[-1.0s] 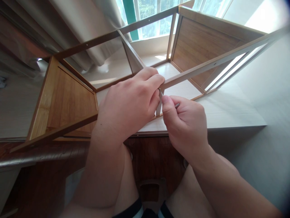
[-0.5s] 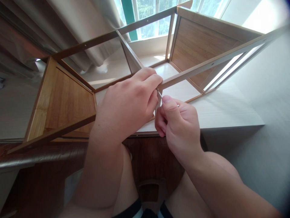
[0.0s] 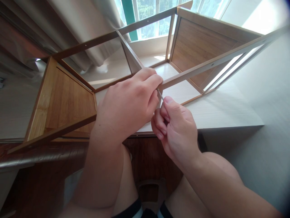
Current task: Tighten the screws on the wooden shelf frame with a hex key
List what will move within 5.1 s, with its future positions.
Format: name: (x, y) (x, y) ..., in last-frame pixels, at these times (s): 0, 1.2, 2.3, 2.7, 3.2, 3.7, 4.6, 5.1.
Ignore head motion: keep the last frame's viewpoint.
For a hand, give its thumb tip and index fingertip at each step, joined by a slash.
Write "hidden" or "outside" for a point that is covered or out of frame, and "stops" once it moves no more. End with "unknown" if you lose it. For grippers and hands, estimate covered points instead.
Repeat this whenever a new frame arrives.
metal hex key: (163, 99) (161, 97) (160, 97) (160, 97) (158, 96) (160, 93) (162, 94) (163, 94)
left hand: (154, 91)/(160, 90) (154, 91)/(159, 91) (154, 92)/(162, 89) (153, 88)/(162, 87) (154, 89)/(163, 84) stops
right hand: (172, 92)/(170, 123) (162, 102)/(169, 122) (160, 102)/(163, 119) (162, 101)/(164, 118) (161, 101)/(162, 116) (162, 94)/(167, 116) (165, 91)/(168, 114) (166, 92)/(168, 116)

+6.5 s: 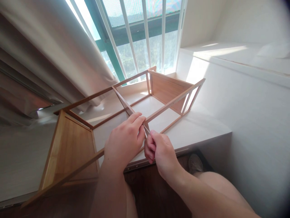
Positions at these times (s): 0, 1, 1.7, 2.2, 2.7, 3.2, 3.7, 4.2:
metal hex key: (148, 131) (147, 130) (147, 129) (148, 129) (147, 129) (146, 129) (147, 128) (150, 136)
right hand: (151, 131)/(156, 151) (149, 133)/(154, 148) (149, 130)/(153, 147) (151, 128)/(152, 147) (149, 129)/(153, 147) (149, 132)/(151, 142) (150, 129)/(152, 146) (154, 139)/(162, 156)

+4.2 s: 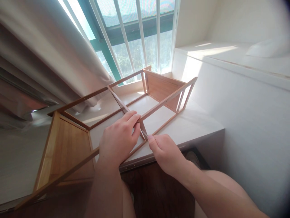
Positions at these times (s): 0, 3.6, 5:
small metal screw: hidden (228, 113) (145, 145)
left hand: (137, 124)/(140, 119) (145, 152)/(148, 158) (136, 149)/(140, 143)
right hand: (148, 137)/(156, 152) (235, 116)/(234, 115) (146, 147)/(147, 147)

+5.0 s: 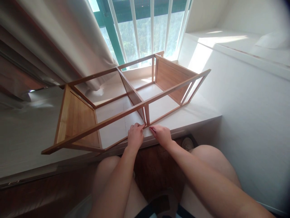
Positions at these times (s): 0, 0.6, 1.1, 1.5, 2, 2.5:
left hand: (141, 130)/(145, 125) (143, 130)/(146, 126) (142, 118)/(141, 114) (146, 119)/(144, 119) stops

